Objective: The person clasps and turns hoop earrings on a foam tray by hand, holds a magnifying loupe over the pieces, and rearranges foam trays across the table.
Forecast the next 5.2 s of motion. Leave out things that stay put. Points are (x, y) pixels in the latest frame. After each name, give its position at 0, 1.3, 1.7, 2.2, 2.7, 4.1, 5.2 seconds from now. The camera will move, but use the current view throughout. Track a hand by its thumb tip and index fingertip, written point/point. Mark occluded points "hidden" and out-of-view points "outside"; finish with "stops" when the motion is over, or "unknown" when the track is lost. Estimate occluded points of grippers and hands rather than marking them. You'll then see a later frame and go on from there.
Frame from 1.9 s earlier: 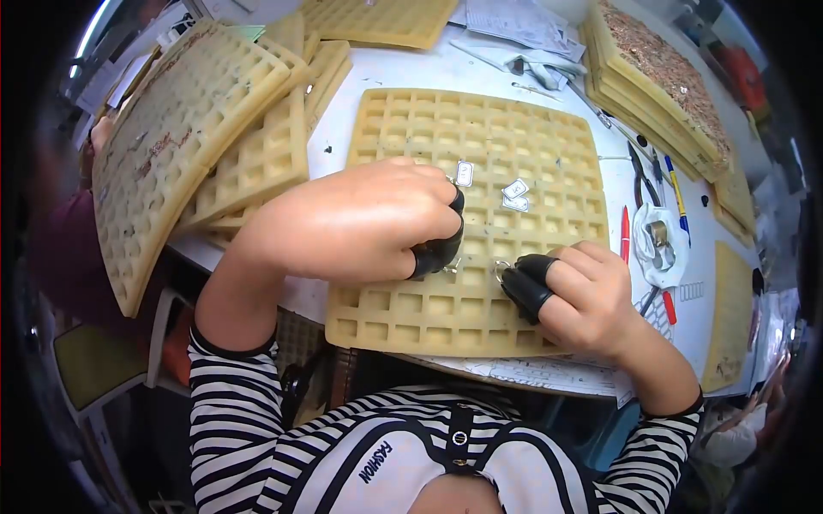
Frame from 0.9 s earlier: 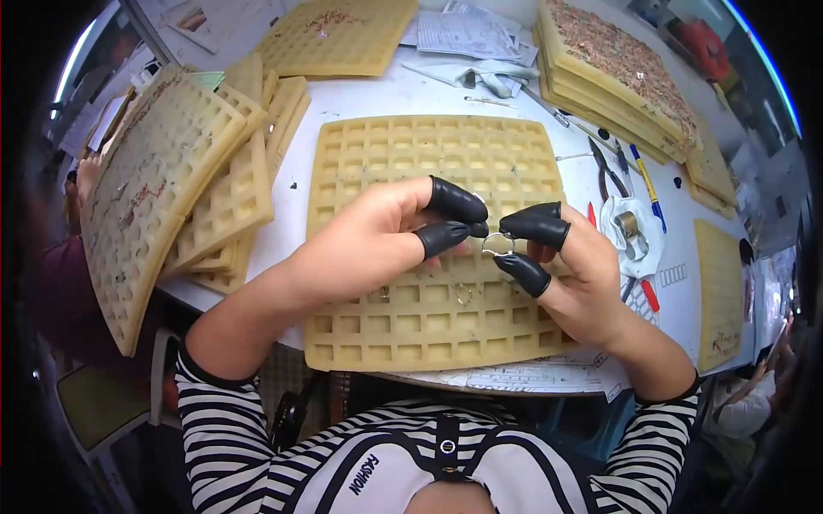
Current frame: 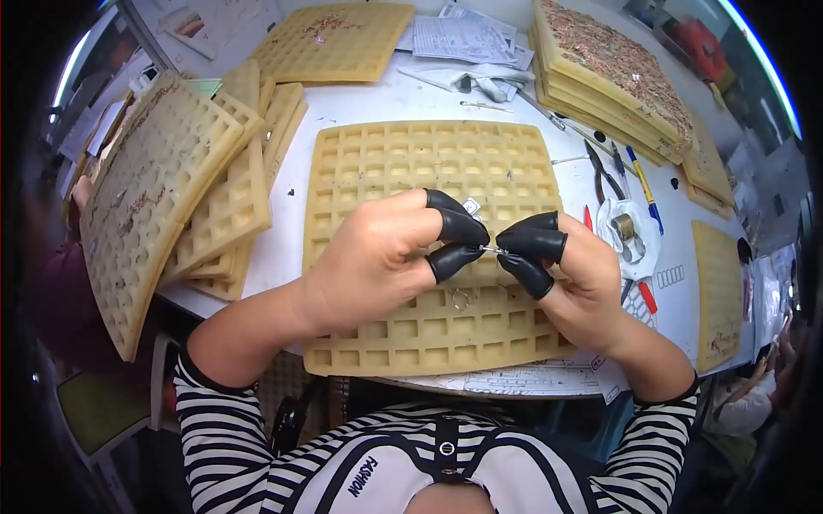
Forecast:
silver hoop earring: (494, 251) (500, 246) (500, 247) (500, 247) (491, 246) (457, 262) (457, 262)
silver hoop earring: (374, 301) (374, 301) (374, 301) (374, 301) (374, 301) (503, 245) (499, 243)
left hand: (455, 258)/(467, 238) (448, 258)/(460, 235) (451, 259)/(460, 236) (449, 258)/(461, 235) (414, 209)/(419, 162) (479, 254)/(483, 231) (484, 256)/(485, 243)
right hand: (509, 264)/(506, 241) (515, 260)/(517, 238) (515, 258)/(516, 237) (514, 259)/(517, 237) (519, 269)/(515, 255) (523, 262)/(523, 243) (519, 258)/(509, 233)

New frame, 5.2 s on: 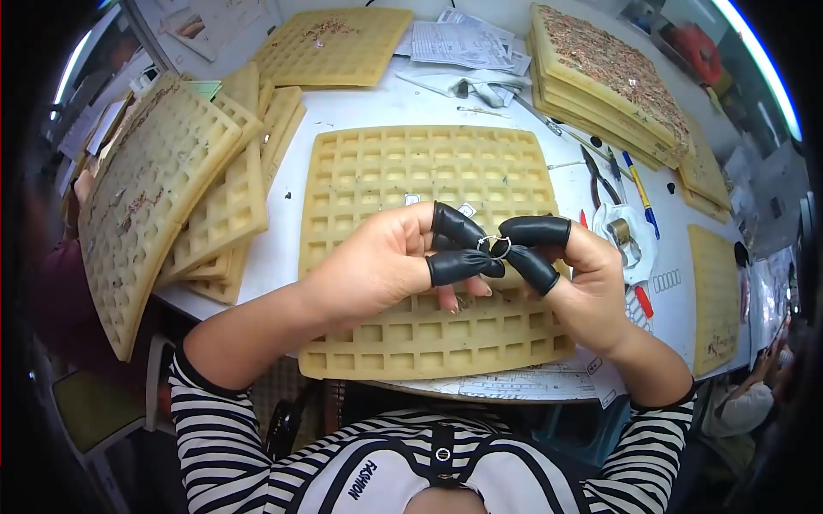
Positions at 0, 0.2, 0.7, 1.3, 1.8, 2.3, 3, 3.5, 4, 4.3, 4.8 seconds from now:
silver hoop earring: (494, 247) (494, 247) (498, 243) (496, 242) (391, 216) stops
silver hoop earring: (363, 279) (363, 279) (363, 279) (363, 279) (363, 279) (367, 281) (502, 248) (495, 252) (492, 253) (487, 249) (482, 241)
left hand: (479, 259)/(480, 246) (480, 259)/(478, 245) (473, 245)/(479, 244) (470, 236)/(474, 251) (369, 210)/(373, 189) (335, 292)/(338, 284) (477, 256)/(493, 249) (472, 263)/(487, 232) (471, 265)/(480, 246) (472, 269)/(477, 249) (464, 262)/(470, 239)
right hand: (514, 261)/(505, 236) (513, 263)/(503, 236) (511, 260)/(499, 236) (510, 261)/(498, 240) (499, 297)/(490, 282) (496, 301)/(481, 281) (522, 258)/(516, 232) (516, 258)/(518, 242) (510, 267)/(508, 250) (539, 243)/(535, 224) (649, 250)/(652, 248)

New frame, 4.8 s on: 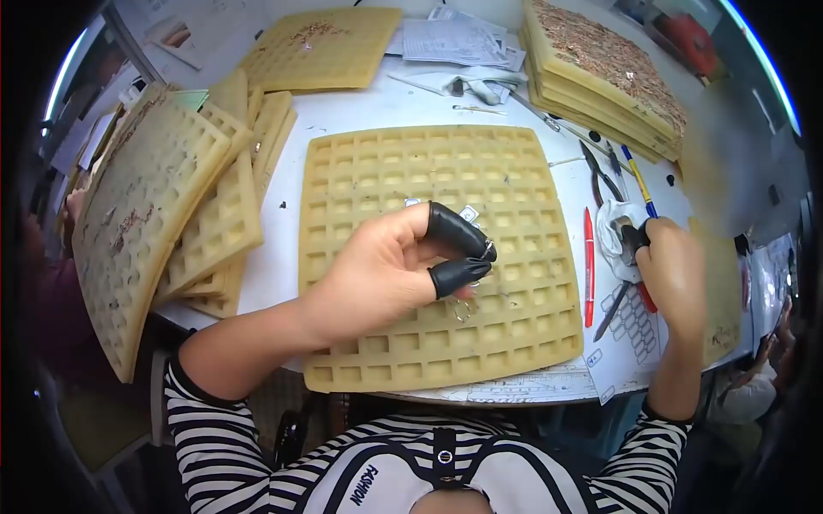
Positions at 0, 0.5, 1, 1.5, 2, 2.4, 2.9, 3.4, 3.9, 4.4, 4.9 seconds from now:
silver hoop earring: (487, 248) (482, 242) (494, 274) (502, 291) (500, 296) (499, 297) (499, 297) (498, 297) (498, 297) (496, 296) (504, 297)
brass magnifying loupe: (624, 231) (613, 239) (513, 317) (490, 338) (494, 348) stops
left hand: (469, 271)/(475, 246) (471, 268)/(476, 242) (475, 303)/(486, 272) (481, 325)/(495, 290) (481, 328)/(495, 301) (482, 328)/(495, 301) (482, 331)/(494, 300) (484, 336)/(494, 301) (485, 335)/(491, 304) (485, 333)/(492, 301) (481, 333)/(496, 298)
right hand: (653, 246)/(656, 244) (635, 261)/(642, 248) (532, 330)/(548, 303) (511, 360)/(521, 325) (510, 379)/(508, 324) (510, 384)/(508, 322) (517, 376)/(513, 327) (508, 385)/(501, 319) (511, 372)/(514, 318) (524, 362)/(521, 324) (519, 375)/(516, 330)

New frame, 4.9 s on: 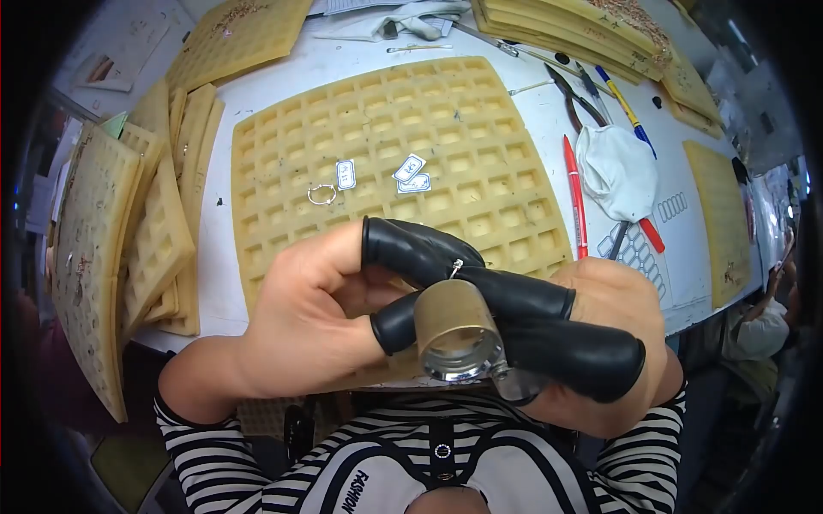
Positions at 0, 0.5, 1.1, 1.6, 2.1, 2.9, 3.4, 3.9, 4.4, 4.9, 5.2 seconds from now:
silver hoop earring: (457, 267) (450, 262) (448, 250) (441, 237) hidden hidden hidden hidden (448, 258) (454, 246) (449, 234)
brass magnifying loupe: (458, 332) (457, 321) (458, 303) (582, 103) (460, 286) (458, 286) (462, 286) (473, 283) (494, 181) (498, 168) (524, 177)
left hand: (432, 319)/(445, 270) (420, 316)/(434, 261) (420, 285)/(435, 259) (416, 243)/(434, 241) (424, 269)/(451, 258) (419, 275)/(450, 247) (420, 273)/(451, 249) (422, 282)/(447, 247) (409, 279)/(434, 212) (427, 274)/(447, 242) (421, 257)/(438, 265)
right hand: (495, 363)/(474, 314) (495, 354)/(473, 306) (494, 331)/(488, 297) (607, 151)/(606, 131) (487, 305)/(503, 281) (496, 293)/(496, 270) (501, 297)/(494, 268) (510, 291)/(503, 272) (486, 254)/(463, 215) (489, 247)/(477, 226) (513, 224)/(507, 155)

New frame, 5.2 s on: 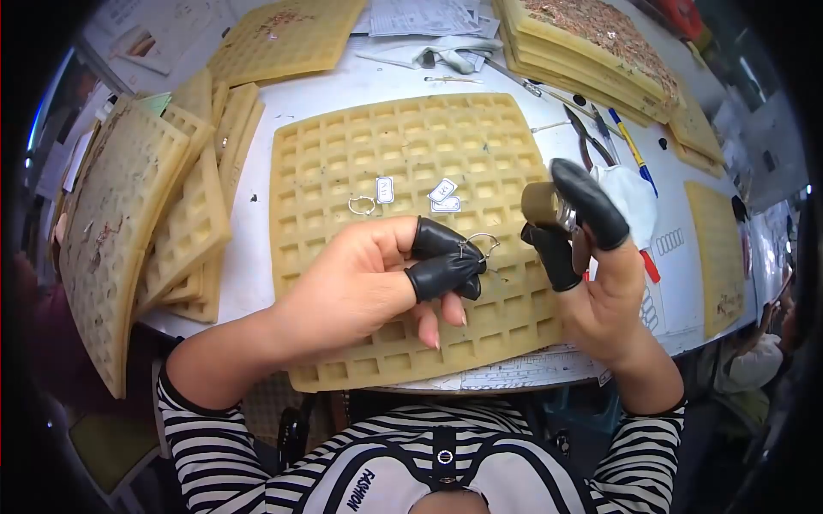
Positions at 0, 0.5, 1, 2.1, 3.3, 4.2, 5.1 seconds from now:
silver hoop earring: (480, 248) (478, 249) (478, 257) (479, 267) (475, 273) (473, 266) (474, 244)
brass magnifying loupe: (545, 206) (501, 282) (500, 291) (498, 300) (492, 306) (519, 263) (614, 181)
left hand: (456, 265)/(466, 274) (457, 272)/(468, 277) (452, 283)/(468, 274) (437, 286)/(459, 256) (443, 286)/(457, 263) (444, 282)/(458, 258) (434, 257)/(444, 240)
right hand: (532, 244)/(534, 187) (525, 295)/(526, 267) (524, 310)/(526, 273) (529, 304)/(533, 284) (525, 330)/(530, 294) (551, 276)/(559, 257) (534, 237)/(528, 208)

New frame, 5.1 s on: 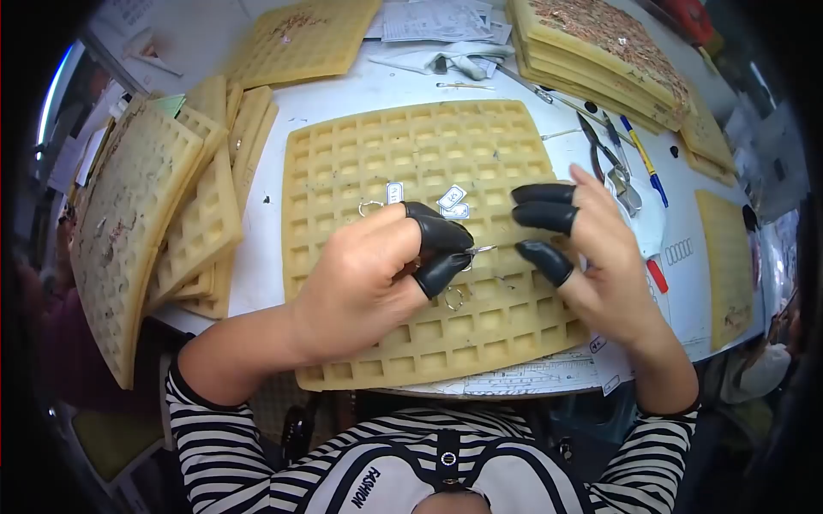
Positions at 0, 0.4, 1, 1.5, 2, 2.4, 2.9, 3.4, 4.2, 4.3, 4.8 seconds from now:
silver hoop earring: (481, 251) (485, 248) (479, 256) (479, 258) (480, 261) (475, 257) (466, 240) (466, 242) hidden hidden hidden
brass magnifying loupe: (624, 190) (624, 190) (624, 190) (624, 190) (624, 190) (624, 190) (622, 184) (619, 167) (479, 294) (478, 296) (481, 300)
left hand: (442, 263)/(452, 246) (449, 276)/(456, 230) (465, 284)/(466, 249) (465, 290)/(468, 255) (462, 289)/(465, 255) (452, 273)/(463, 255) (445, 252)/(458, 237) (446, 252)/(457, 234) (456, 275)/(469, 257) stops
right hand: (541, 245)/(535, 215) (518, 262)/(506, 241) (506, 269)/(492, 259) (501, 268)/(490, 256) (499, 269)/(487, 256) (525, 252)/(523, 227) (647, 221)/(651, 209) (648, 191)/(648, 171) (519, 305)/(512, 282) (519, 307)/(514, 285) (520, 310)/(515, 295)

